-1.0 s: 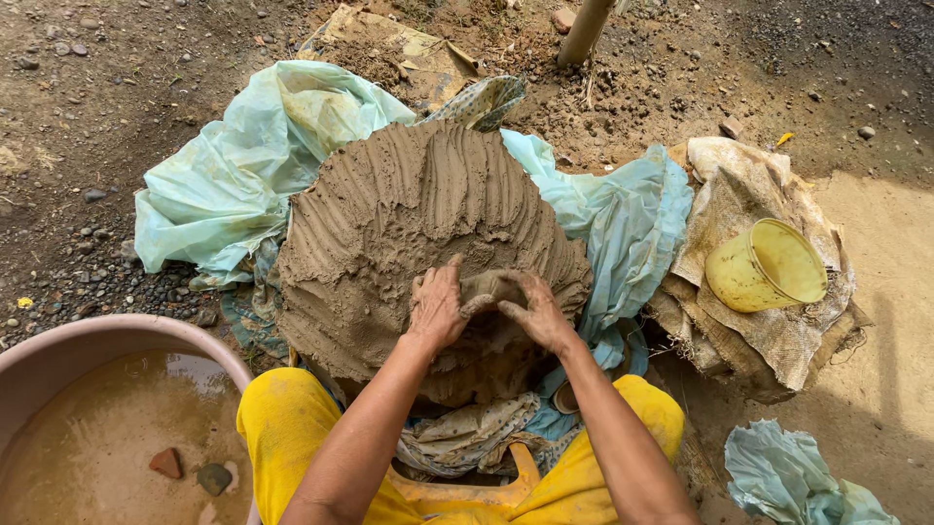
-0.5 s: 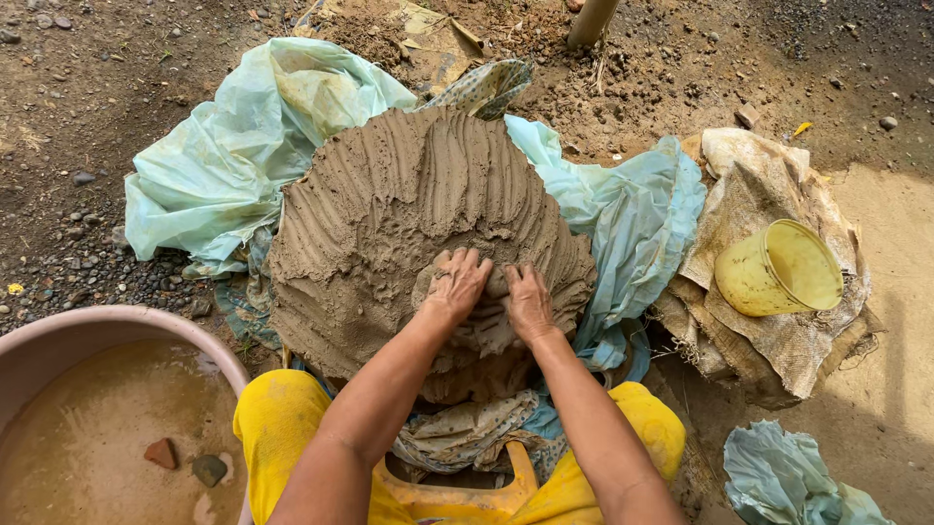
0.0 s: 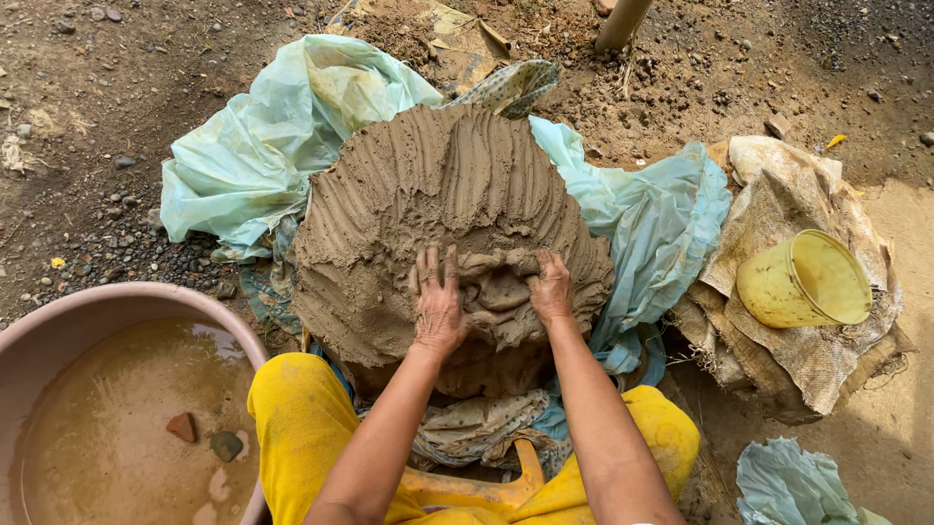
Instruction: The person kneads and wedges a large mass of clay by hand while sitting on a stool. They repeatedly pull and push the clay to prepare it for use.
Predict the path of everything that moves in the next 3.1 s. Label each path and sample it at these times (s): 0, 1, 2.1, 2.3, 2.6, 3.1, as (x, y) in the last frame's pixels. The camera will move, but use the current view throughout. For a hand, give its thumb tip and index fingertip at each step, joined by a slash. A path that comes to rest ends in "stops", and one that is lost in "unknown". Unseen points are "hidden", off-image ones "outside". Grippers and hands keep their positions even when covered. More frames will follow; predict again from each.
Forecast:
small lump of brown clay: (495, 286) (514, 266) (498, 243) (498, 234) (489, 295) (499, 282)
left hand: (452, 300)/(457, 248) (489, 283)/(543, 252) (449, 240)/(458, 227) (456, 238)/(459, 222) (488, 325)/(449, 254) (456, 281)/(471, 249)
right hand: (532, 280)/(541, 249) (519, 331)/(538, 288) (517, 260)/(538, 230) (524, 256)/(532, 223) (495, 332)/(532, 287) (508, 306)/(540, 262)

